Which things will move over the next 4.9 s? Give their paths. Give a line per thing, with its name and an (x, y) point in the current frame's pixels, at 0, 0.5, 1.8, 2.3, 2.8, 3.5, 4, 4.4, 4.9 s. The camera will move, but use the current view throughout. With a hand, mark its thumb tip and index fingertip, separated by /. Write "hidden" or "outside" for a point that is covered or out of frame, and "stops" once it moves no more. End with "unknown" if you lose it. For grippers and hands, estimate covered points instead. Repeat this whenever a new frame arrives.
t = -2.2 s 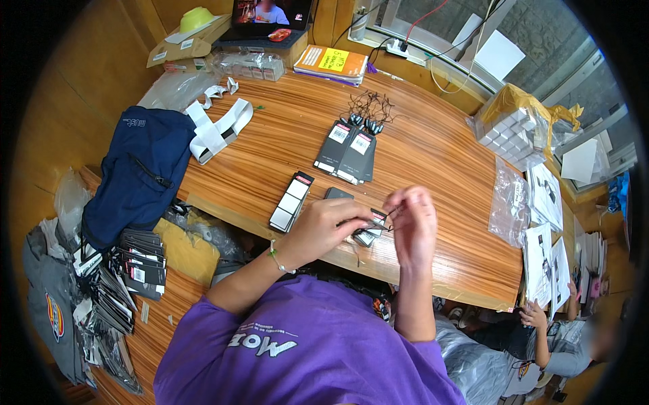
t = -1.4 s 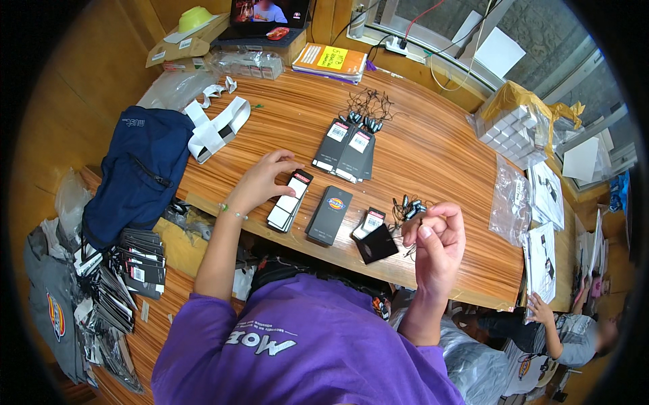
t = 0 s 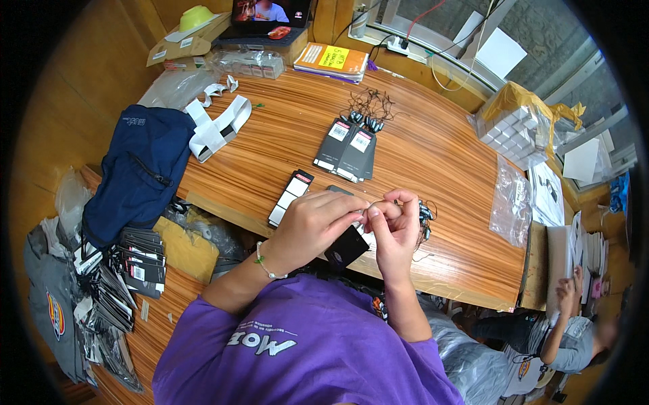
black hang tag set with string: (346, 247) (353, 248) hidden (362, 229) (353, 222) (355, 244) (342, 240) (340, 245) (356, 190)
left hand: (359, 218)/(361, 205) (361, 219)/(365, 210) (361, 218)/(364, 205) (364, 221)/(364, 208) (362, 213)/(356, 200) (361, 212)/(355, 207) (364, 227)/(357, 228) (357, 189)/(349, 177) (357, 184)/(363, 157)
right hand: (372, 210)/(385, 197) (372, 214)/(383, 202) (414, 188)/(406, 185) (435, 190)/(427, 187) (384, 212)/(387, 201) (369, 220)/(379, 208) (363, 233)/(375, 219) (354, 213)/(344, 224) (406, 141)/(392, 148)

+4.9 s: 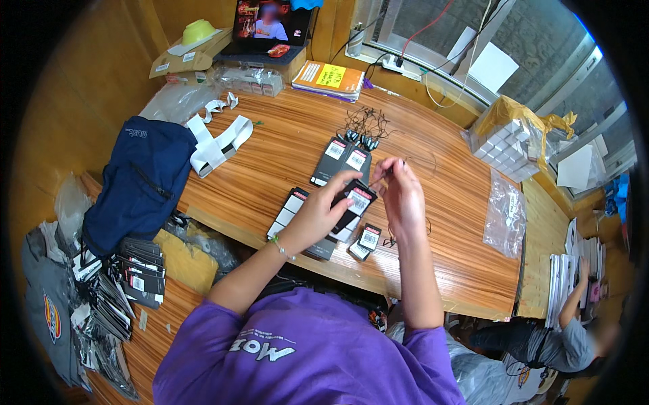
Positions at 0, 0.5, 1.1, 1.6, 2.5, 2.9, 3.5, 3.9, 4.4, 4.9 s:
black hang tag set with string: (351, 207) (354, 166) (331, 160) stops
black hang tag set with string: (321, 248) (321, 248) (321, 248) (321, 248) (321, 248) (321, 248) (321, 248) (321, 248) (321, 248) (281, 224)
left hand: (351, 201)/(358, 175) (356, 157)/(361, 141) (333, 168)/(325, 136) (134, 243)/(120, 232) (105, 325)/(92, 324) (106, 327)/(93, 328) (127, 297)/(94, 301) (315, 237)/(317, 215) (322, 234)/(333, 199) (330, 229)/(333, 203)
right hand: (398, 159)/(385, 166) (406, 87)/(398, 92) (382, 97)/(374, 101) (409, 112)/(407, 113) (401, 197)/(413, 183) (412, 201)/(418, 191) (481, 221)/(481, 218) (472, 228)/(470, 224) (373, 234)/(387, 216) (374, 237)/(384, 226)

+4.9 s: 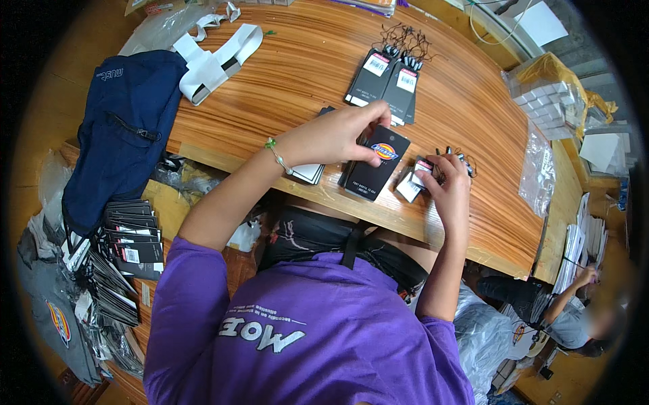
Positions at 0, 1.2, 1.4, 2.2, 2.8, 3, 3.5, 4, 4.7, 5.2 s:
black hang tag set with string: (377, 162) (385, 118) (387, 136) (404, 188) (396, 159) (404, 177) (391, 176) (386, 123) (387, 124) (397, 121)
black string with plastic seal: hidden hidden (462, 195) (444, 169) (474, 152) (428, 143) (457, 148) (455, 137) (400, 121) (406, 121)
left hand: (380, 160)/(383, 128) (374, 98)/(373, 77) (379, 116)/(381, 95) (402, 180)/(413, 173) (395, 145)/(403, 140) (402, 156)/(414, 148) (391, 163)/(403, 161) (384, 113)/(393, 99) (381, 118)/(394, 102) (385, 124)/(399, 108)
right hand: (422, 173)/(433, 161) (478, 206)/(478, 205) (468, 196)/(472, 198) (464, 181)/(479, 180) (488, 152)/(491, 144) (436, 141)/(445, 138) (506, 143)/(508, 136) (442, 138)/(436, 136) (403, 130)/(405, 137) (405, 132)/(406, 140)

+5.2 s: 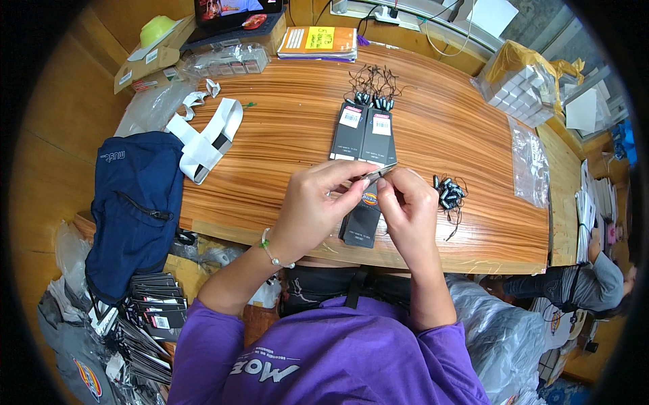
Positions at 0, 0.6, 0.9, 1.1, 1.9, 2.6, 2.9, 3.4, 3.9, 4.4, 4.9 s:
black hang tag set with string: (371, 177) (363, 177) (368, 176) (363, 179) (364, 178) (374, 170) (364, 172) (345, 190) (342, 177) (356, 187) (411, 170)
black string with plastic seal: (380, 174) hidden hidden hidden hidden hidden hidden hidden hidden hidden (441, 132)
left hand: (361, 184)/(371, 166) (359, 181)/(366, 165) (364, 184)/(370, 168) (362, 184)/(366, 168) (360, 176)/(368, 162) (364, 184)/(374, 169) (365, 180)/(370, 162) (353, 180)/(360, 164) (346, 178)/(355, 158) (345, 185)/(357, 178) (346, 176)/(350, 144)
right hand: (381, 185)/(385, 191) (374, 183)/(378, 189) (374, 184)/(380, 193) (372, 187)/(380, 189) (378, 186)/(382, 190) (379, 181)/(384, 191) (374, 177)/(381, 180) (362, 179)/(371, 163) (365, 182)/(366, 167) (373, 172)/(364, 173) (482, 108)/(466, 106)

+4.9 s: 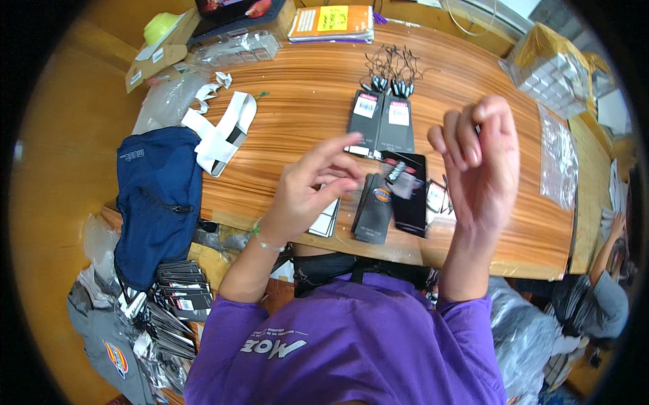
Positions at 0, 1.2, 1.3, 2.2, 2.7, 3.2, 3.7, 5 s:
black hang tag set with string: (408, 192) (394, 170) (394, 171) (386, 137) (412, 140) (408, 142) (400, 158) (412, 177)
narrow tag with white labels: (324, 215) (364, 148) (363, 148) (318, 88) (371, 114) (374, 134) (415, 160) hidden
black string with plastic seal: (446, 150) (370, 108) (373, 106) (382, 119) (387, 125) (396, 107) (375, 120) (378, 125)
left hand: (352, 180)/(357, 146) (365, 122)/(357, 104) (366, 123)/(359, 104) (359, 121)/(373, 108) (354, 130)/(365, 128) (386, 129)/(372, 116) (364, 116)/(353, 117) (365, 108)/(355, 107)
right hand: (498, 123)/(479, 120) (384, 113)/(389, 101) (384, 112)/(390, 101) (382, 100)/(369, 95) (449, 58)/(441, 60) (442, 85)/(432, 67) (398, 113)/(394, 101) (374, 140)/(362, 147)

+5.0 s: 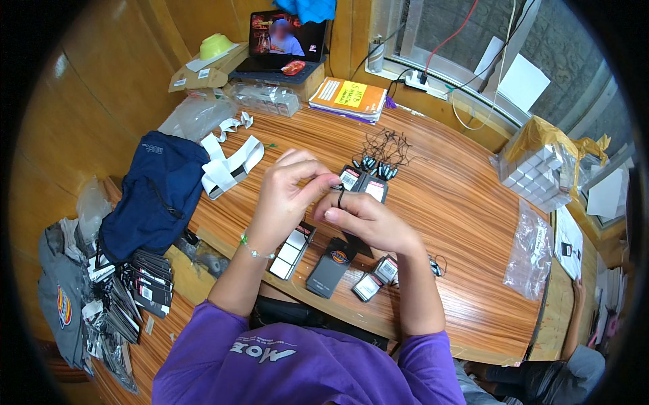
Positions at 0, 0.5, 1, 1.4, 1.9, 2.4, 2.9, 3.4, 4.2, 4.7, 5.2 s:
black hang tag set with string: (358, 241) (367, 192) (358, 213) (339, 191) stops
black string with plastic seal: (340, 193) (368, 169) (392, 149) (388, 141) hidden hidden hidden hidden hidden hidden hidden
stack of small barcode tags: (374, 279) (374, 279) (374, 279) (374, 279) (374, 279) (374, 279) (375, 281) (371, 275) (368, 282) (371, 281) (359, 282)
left hand: (332, 178)/(326, 176) (361, 189)/(360, 158) (363, 190)/(369, 164) (346, 173)/(353, 165) (334, 189)/(333, 160) (337, 253)/(344, 228) (393, 262)/(387, 243) (388, 256)/(386, 237) (364, 279)/(368, 266) (359, 291)/(365, 282) (349, 271)/(357, 264)
right hand: (332, 204)/(325, 208) (383, 154)/(352, 158) (386, 149)/(363, 142) (415, 114)/(406, 120) (391, 121)/(384, 126) (413, 175)/(408, 166) (400, 289)/(402, 288) (364, 303)/(372, 291) (379, 312)/(397, 287) (378, 292)/(396, 275) (377, 283)/(391, 260)

